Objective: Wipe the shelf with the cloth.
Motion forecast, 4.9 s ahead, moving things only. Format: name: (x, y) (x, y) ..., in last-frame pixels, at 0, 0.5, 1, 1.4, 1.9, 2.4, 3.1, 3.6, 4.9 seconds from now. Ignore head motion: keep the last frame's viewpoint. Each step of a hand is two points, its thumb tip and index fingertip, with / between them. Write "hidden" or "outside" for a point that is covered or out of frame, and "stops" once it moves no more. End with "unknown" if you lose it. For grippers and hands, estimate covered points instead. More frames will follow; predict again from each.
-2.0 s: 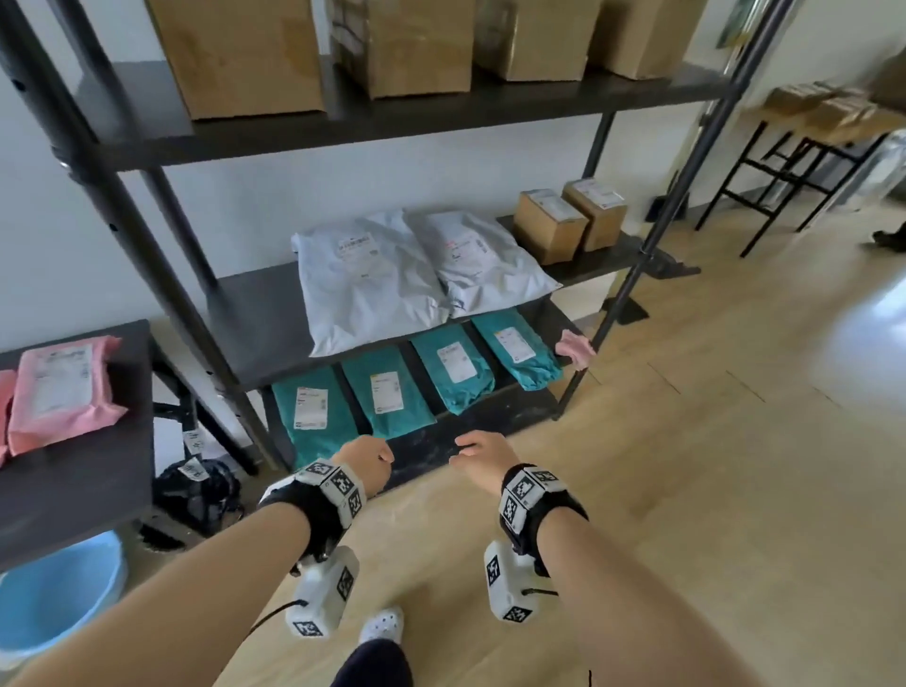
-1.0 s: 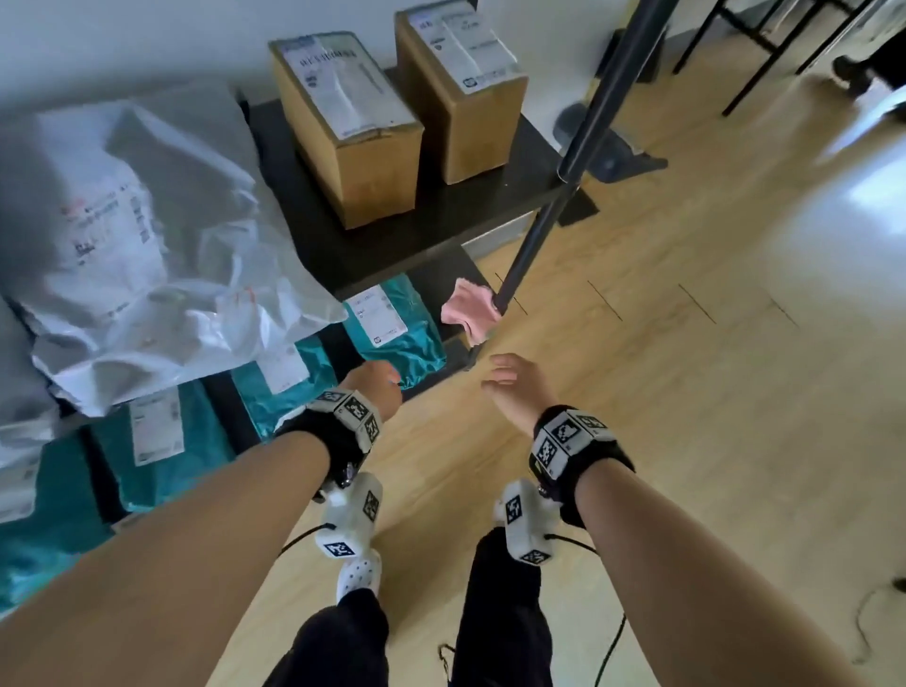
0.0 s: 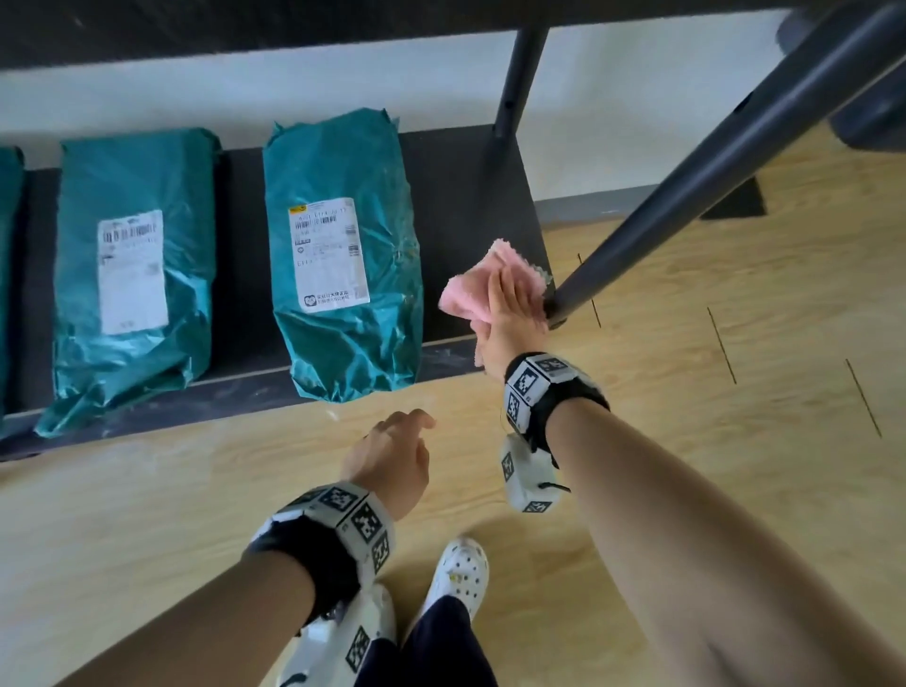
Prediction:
pink cloth: (491, 285) (490, 362) (455, 404) (450, 340) (405, 345) (454, 340) (451, 323) (389, 332) (435, 283)
left hand: (416, 428)/(432, 407) (399, 458)/(411, 435) (373, 449)/(379, 429) (368, 390)/(375, 376) (348, 372)/(357, 361) (327, 384)/(336, 374) (337, 380)/(346, 369) (339, 377)/(347, 366) (333, 334)/(342, 328)
right hand: (473, 334)/(500, 272) (510, 400)/(493, 359) (461, 418)/(455, 413) (458, 359)/(460, 342) (402, 361)/(390, 334) (446, 361)/(452, 329) (439, 342)/(431, 331) (381, 357)/(379, 322) (419, 303)/(426, 282)

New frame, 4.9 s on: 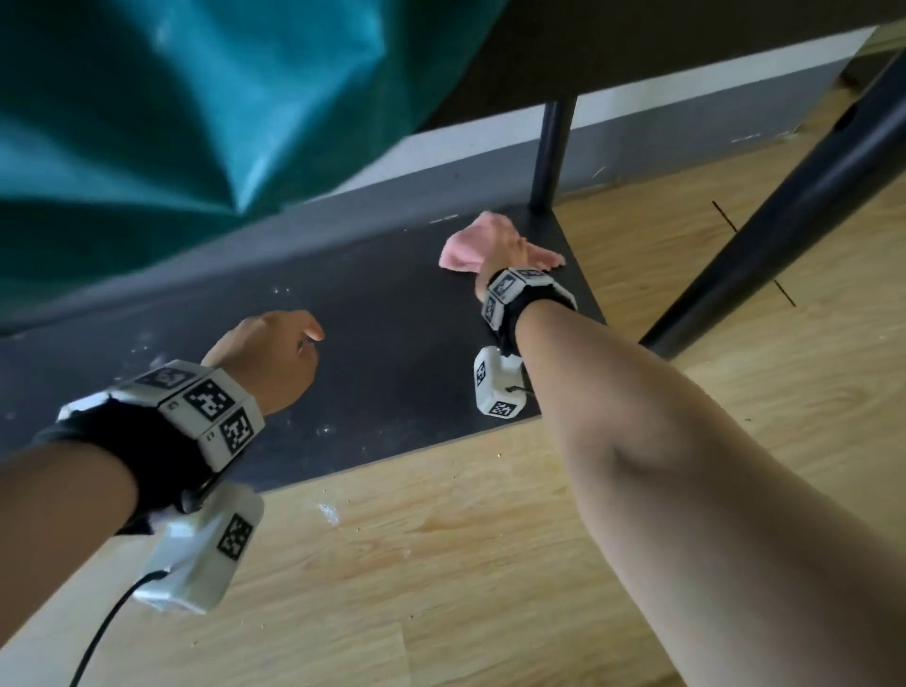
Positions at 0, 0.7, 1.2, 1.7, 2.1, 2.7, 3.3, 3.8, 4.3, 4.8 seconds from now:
pink cloth: (491, 246) (398, 310) (365, 382) (445, 397) (410, 342) (324, 367) (266, 352) (271, 376) (372, 252) (154, 414)
left hand: (302, 339)/(323, 332) (295, 377)/(315, 367) (255, 430)/(275, 414) (257, 441)/(264, 421) (231, 449)/(237, 427) (197, 464)/(201, 429) (142, 462)/(146, 424) (152, 491)/(163, 461) (98, 524)/(106, 521) (66, 560)/(78, 558)
right hand: (465, 280)/(473, 256) (407, 334)/(374, 317) (394, 429)/(349, 363) (425, 432)/(441, 370) (401, 368)/(431, 322) (334, 407)/(325, 341) (269, 386)/(257, 330) (275, 408)/(263, 354) (340, 274)/(381, 246) (166, 446)/(134, 403)

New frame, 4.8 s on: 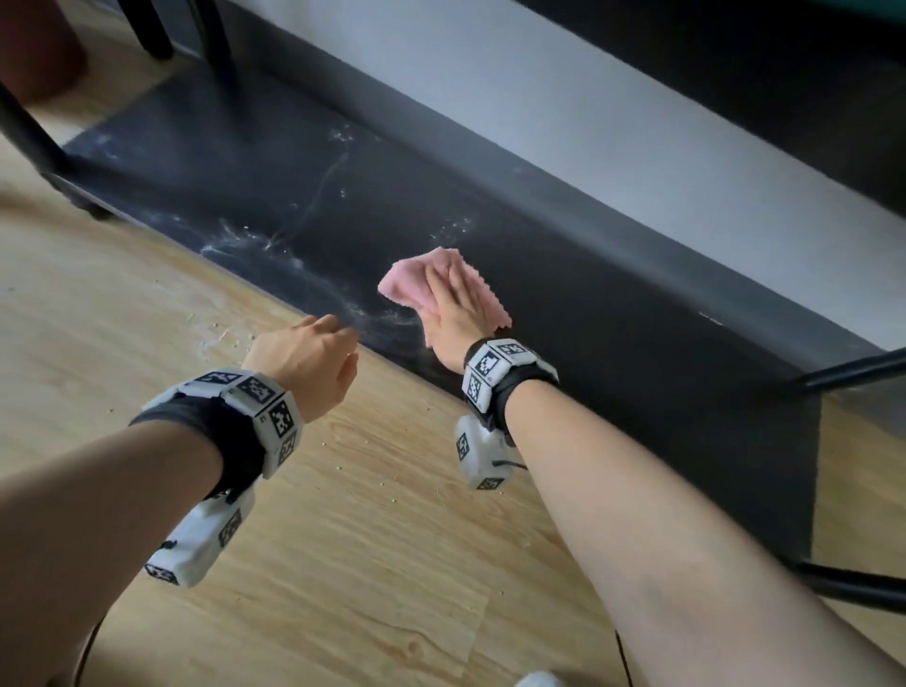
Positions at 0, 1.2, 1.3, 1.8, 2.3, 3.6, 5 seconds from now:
pink cloth: (442, 286) (429, 348) (387, 313) (480, 317) (438, 225) (421, 197) (298, 206)
left hand: (357, 351)/(348, 350) (291, 338)/(288, 335) (284, 334)/(282, 334) (261, 335)/(263, 332) (265, 331)/(265, 334) (216, 317)/(219, 315) (112, 282)/(126, 280)
right hand: (432, 316)/(434, 266) (416, 376)/(431, 327) (374, 342)/(387, 292) (465, 341)/(482, 293) (423, 246)/(444, 207) (401, 224)/(412, 209) (286, 223)/(305, 185)

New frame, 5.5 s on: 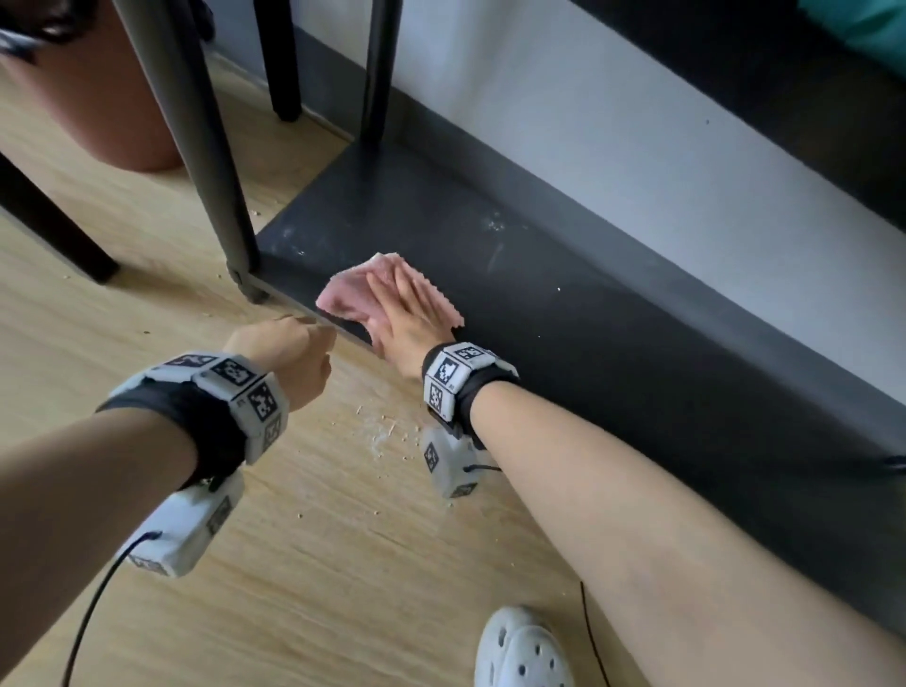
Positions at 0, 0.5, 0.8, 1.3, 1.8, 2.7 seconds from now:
pink cloth: (386, 295) (375, 304) (372, 247) (333, 223) (323, 229) (321, 238)
left hand: (326, 349)/(326, 342) (283, 308)/(284, 301) (233, 289)/(235, 282) (254, 289)/(259, 286) (255, 275)/(257, 275) (243, 282)/(247, 284)
right hand: (377, 326)/(377, 270) (363, 330)/(365, 278) (367, 285)/(364, 226) (332, 258)/(325, 200) (311, 262)/(278, 215) (303, 268)/(278, 236)

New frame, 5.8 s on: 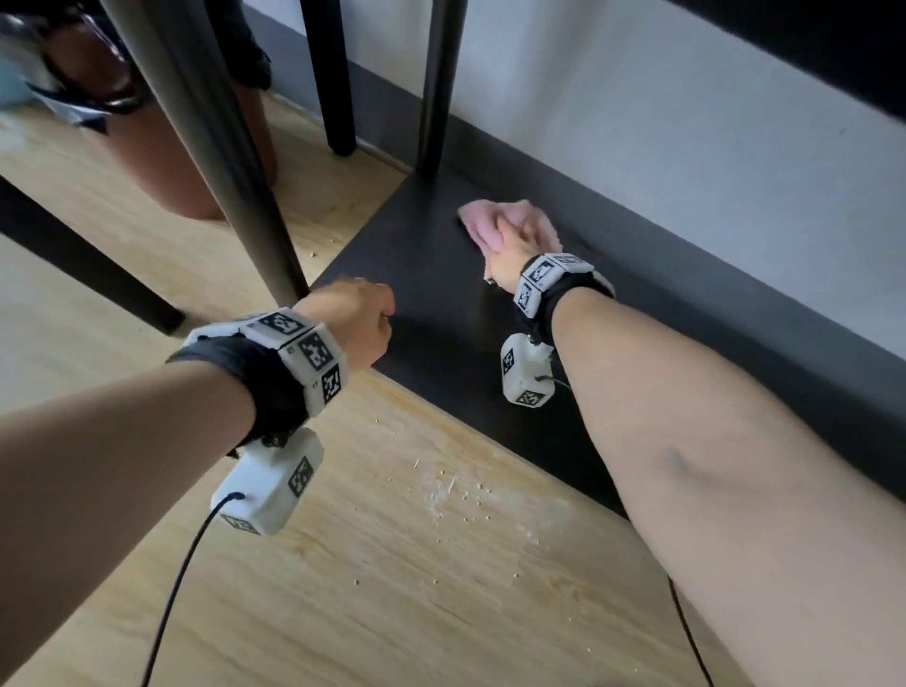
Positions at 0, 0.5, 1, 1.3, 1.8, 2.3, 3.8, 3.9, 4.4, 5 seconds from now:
pink cloth: (510, 227) (426, 291) (401, 244) (387, 282) (393, 298) (403, 283) (580, 298) (545, 293) (627, 392) (756, 388)
left hand: (384, 308)/(391, 304) (334, 353)/(335, 350) (310, 346)/(310, 346) (328, 339)/(329, 341) (320, 335)/(327, 331) (327, 332)/(329, 335) (460, 326)/(469, 323) (479, 330)/(489, 318) (556, 371)/(556, 361) (591, 385)/(587, 372)
right hand: (494, 255)/(492, 225) (437, 328)/(395, 299) (383, 283)/(381, 249) (380, 322)/(349, 277) (399, 340)/(347, 315) (400, 328)/(367, 295) (570, 341)/(550, 291) (535, 331)/(517, 274) (612, 419)/(612, 364) (744, 412)/(722, 376)

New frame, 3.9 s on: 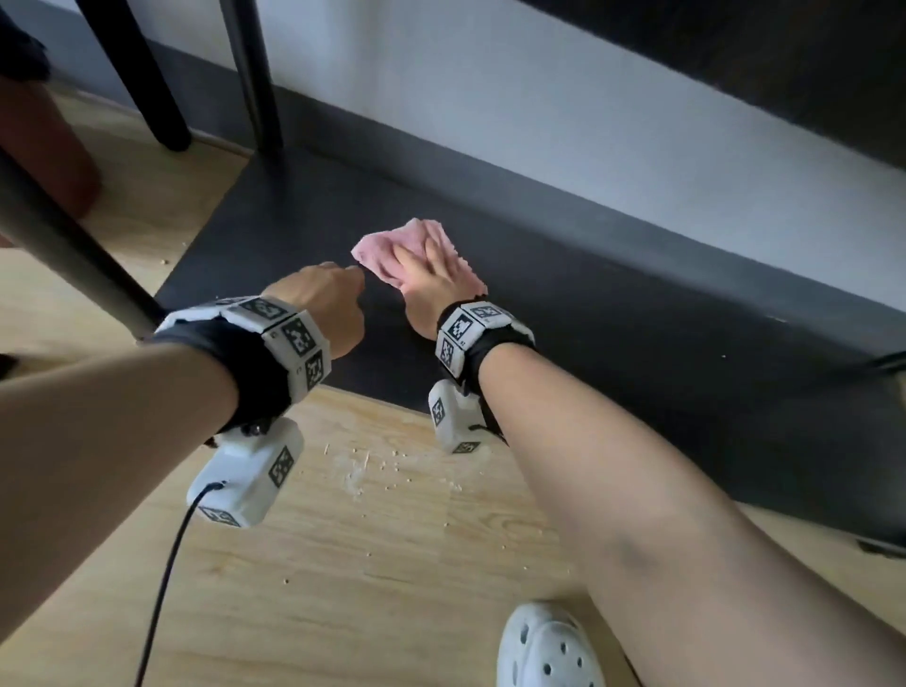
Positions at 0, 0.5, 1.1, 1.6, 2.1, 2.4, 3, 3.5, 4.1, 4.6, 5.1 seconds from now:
pink cloth: (416, 254) (512, 331) (619, 301) (463, 278) (629, 305) (729, 366) (673, 280) (761, 404) (612, 383) (413, 340) (256, 285)
left hand: (349, 300)/(361, 288) (434, 323)/(436, 315) (468, 328)/(466, 319) (437, 351)/(435, 340) (549, 352)/(547, 343) (593, 371)/(589, 362) (597, 359)/(600, 349) (625, 395)/(626, 387) (476, 388)/(480, 375) (270, 367)/(287, 351) (167, 366)/(181, 348)
right hand: (416, 293)/(385, 241) (504, 359)/(493, 309) (615, 325)/(591, 298) (465, 313)/(443, 270) (620, 331)/(608, 293) (709, 392)/(728, 349) (667, 292)/(665, 268) (763, 443)/(748, 386) (613, 427)/(607, 365) (401, 383)/(412, 319) (262, 329)/(241, 269)

